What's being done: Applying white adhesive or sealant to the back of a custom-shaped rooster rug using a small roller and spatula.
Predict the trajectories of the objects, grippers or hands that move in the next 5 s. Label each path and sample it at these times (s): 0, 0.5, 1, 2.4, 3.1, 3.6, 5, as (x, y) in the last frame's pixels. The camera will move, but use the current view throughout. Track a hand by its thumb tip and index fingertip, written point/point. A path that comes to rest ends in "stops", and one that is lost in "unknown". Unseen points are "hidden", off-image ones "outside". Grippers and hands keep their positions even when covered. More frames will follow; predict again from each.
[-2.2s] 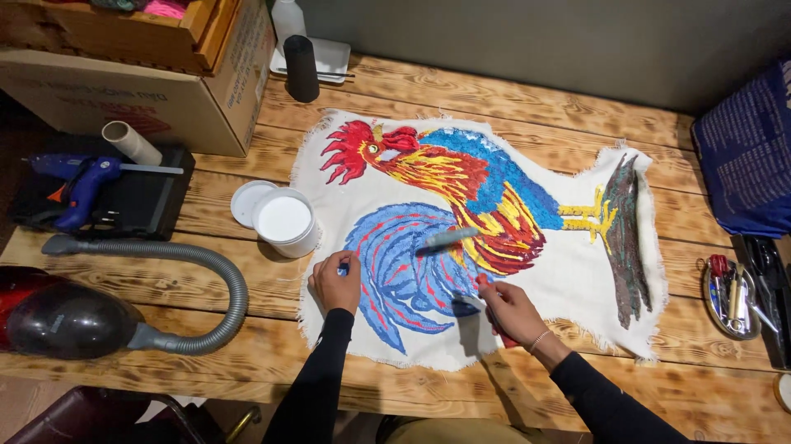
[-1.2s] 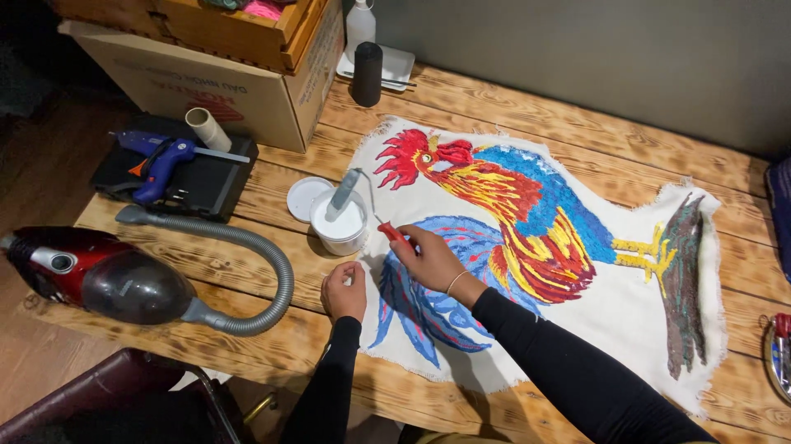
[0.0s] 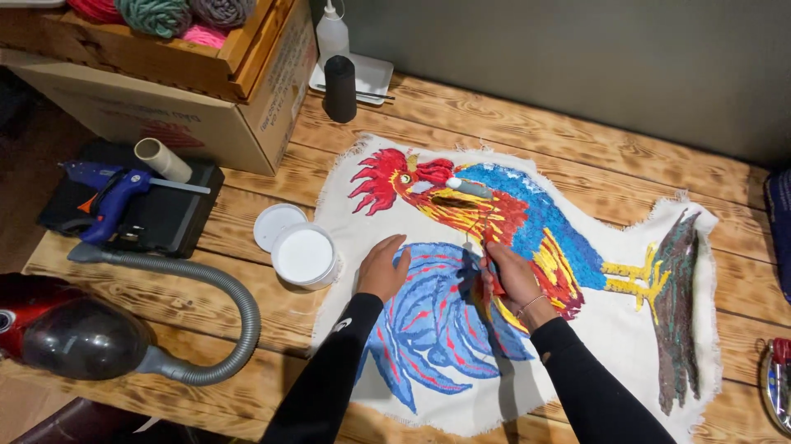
small paint roller with red handle: (483, 231) (458, 200) (456, 199) (472, 195) (481, 200) (341, 246) (388, 239)
left hand: (406, 250)/(402, 238) (421, 237)/(409, 221) (416, 231)/(406, 225) (415, 235)/(404, 234) (414, 238)/(404, 229) (413, 246)/(405, 235) (415, 249)/(408, 233)
right hand: (491, 245)/(481, 259) (466, 221)/(472, 211) (463, 221)/(465, 218) (478, 220)/(485, 206) (486, 222)/(493, 208) (372, 267)/(358, 244) (427, 246)/(405, 271)

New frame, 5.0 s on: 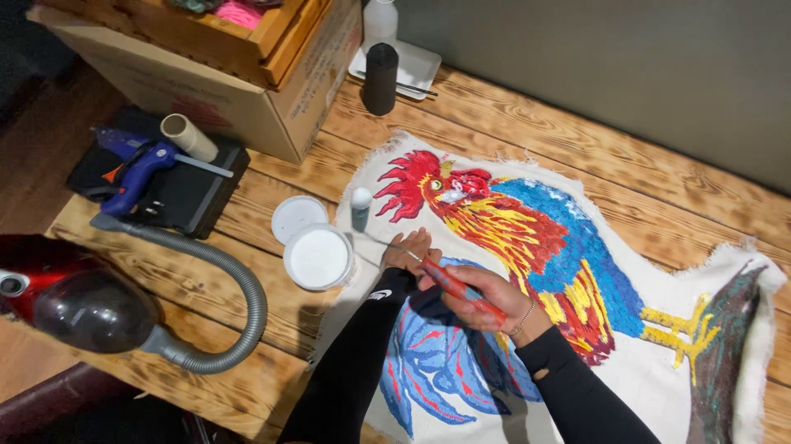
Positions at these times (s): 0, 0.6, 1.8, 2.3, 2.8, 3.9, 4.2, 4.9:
small paint roller with red handle: (412, 255) (540, 238) (515, 232) (501, 207) (496, 196) (508, 195) (509, 194) (481, 177)
left hand: (437, 260)/(432, 240) (431, 252)/(424, 236) (430, 251)/(424, 234) (430, 250)/(423, 233) (439, 231)/(428, 236) (428, 148)/(428, 147) stops
right hand: (453, 271)/(426, 293) (543, 261)/(553, 253) (524, 254)/(525, 254) (502, 228)/(504, 226) (499, 225)/(508, 219) (509, 221)/(515, 215) (509, 221)/(518, 212) (483, 200)/(486, 198)

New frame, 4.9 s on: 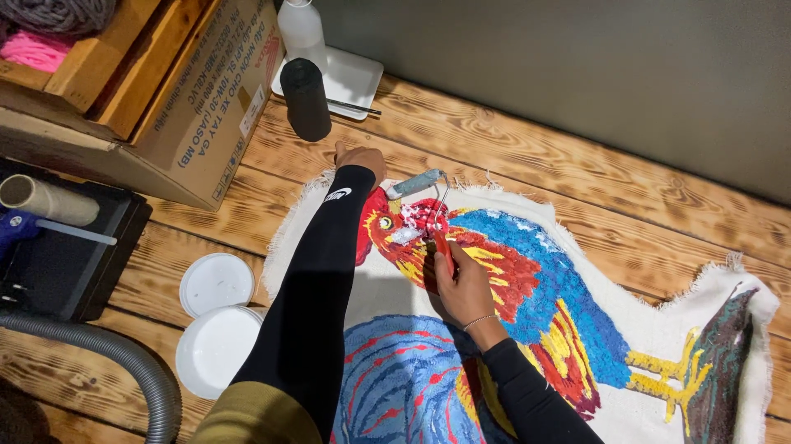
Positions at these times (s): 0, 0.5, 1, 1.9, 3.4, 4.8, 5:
small paint roller with red handle: (436, 223) (433, 222) (449, 230) (458, 246) (461, 263) (453, 312) (494, 294)
right hand: (439, 254)/(444, 246) (437, 253)/(440, 247) (452, 264)/(461, 248) (464, 281)/(474, 266) (469, 299)/(468, 295) (482, 350)/(477, 319) (507, 338)/(504, 318)

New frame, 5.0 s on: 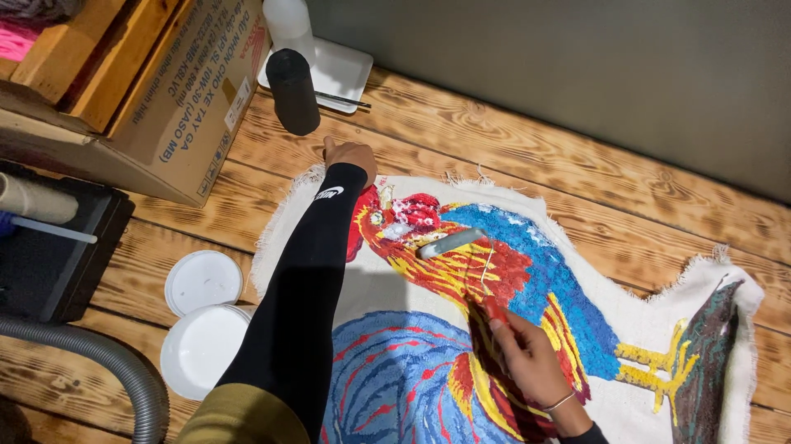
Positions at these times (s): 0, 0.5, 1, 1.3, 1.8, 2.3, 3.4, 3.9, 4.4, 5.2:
small paint roller with red handle: (483, 285) (483, 282) (480, 270) (450, 244) (455, 250) (437, 242) (451, 243) (440, 251) (412, 270) (413, 237)
right hand: (496, 328)/(493, 309) (501, 319)/(497, 293) (507, 300)/(500, 272) (474, 273)/(470, 248) (487, 275)/(478, 252) (465, 269)/(454, 245) (484, 263)/(470, 243) (468, 279)/(461, 254) (463, 316)/(436, 278) (420, 274)/(425, 247)

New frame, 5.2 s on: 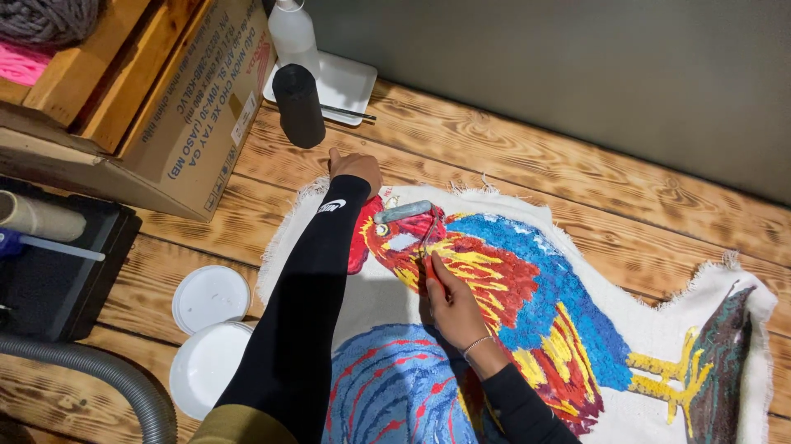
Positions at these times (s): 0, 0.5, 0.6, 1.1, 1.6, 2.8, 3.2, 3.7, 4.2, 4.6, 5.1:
small paint roller with red handle: (423, 247) (425, 256) (432, 265) (429, 256) (424, 264) (434, 242) (442, 263) (459, 310) (384, 357) (267, 417) (290, 380)
left hand: (374, 176)/(367, 180) (375, 177)/(369, 183) (376, 177)/(368, 184) (376, 176)/(369, 180) (375, 179)/(369, 182) (381, 177)/(371, 183) (376, 179)/(372, 180) (373, 181)/(371, 184) (357, 160)/(351, 168) (240, 225)/(239, 216) (142, 232)/(145, 224)
right hand: (431, 284)/(434, 256) (432, 293)/(436, 265) (437, 299)/(439, 272) (426, 293)/(436, 264) (416, 300)/(430, 269) (442, 278)/(447, 250) (449, 300)/(451, 273) (471, 353)/(473, 321) (411, 412)/(403, 365) outside/(296, 411) (318, 418)/(304, 385)

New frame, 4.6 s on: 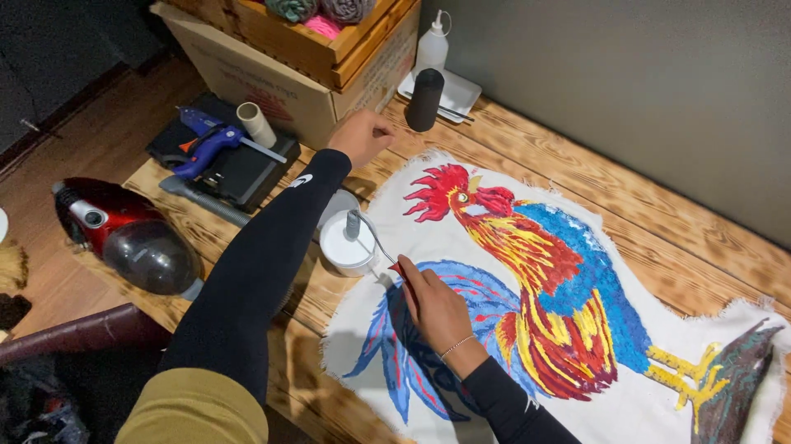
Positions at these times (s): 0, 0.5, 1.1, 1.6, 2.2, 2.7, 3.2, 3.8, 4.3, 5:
small paint roller with red handle: (384, 254) (397, 246) (403, 259) (564, 241) (541, 223) (523, 212) (544, 231) (562, 234) (567, 244) (562, 254)
left hand: (393, 140)/(392, 136) (356, 117)/(352, 117) (363, 102)/(358, 109) (463, 162)/(455, 163) (464, 225)/(458, 228) (457, 251)/(448, 254) (458, 252)/(443, 258) (460, 255)/(442, 259) (460, 253)/(441, 261) (460, 255)/(440, 266)
right hand: (405, 289)/(403, 256) (411, 273)/(402, 258) (438, 279)/(406, 277) (557, 268)/(562, 260) (544, 248)/(554, 240) (528, 236)/(536, 227) (545, 254)/(549, 247) (562, 257)/(571, 249) (573, 271)/(583, 260) (566, 278)/(575, 262)

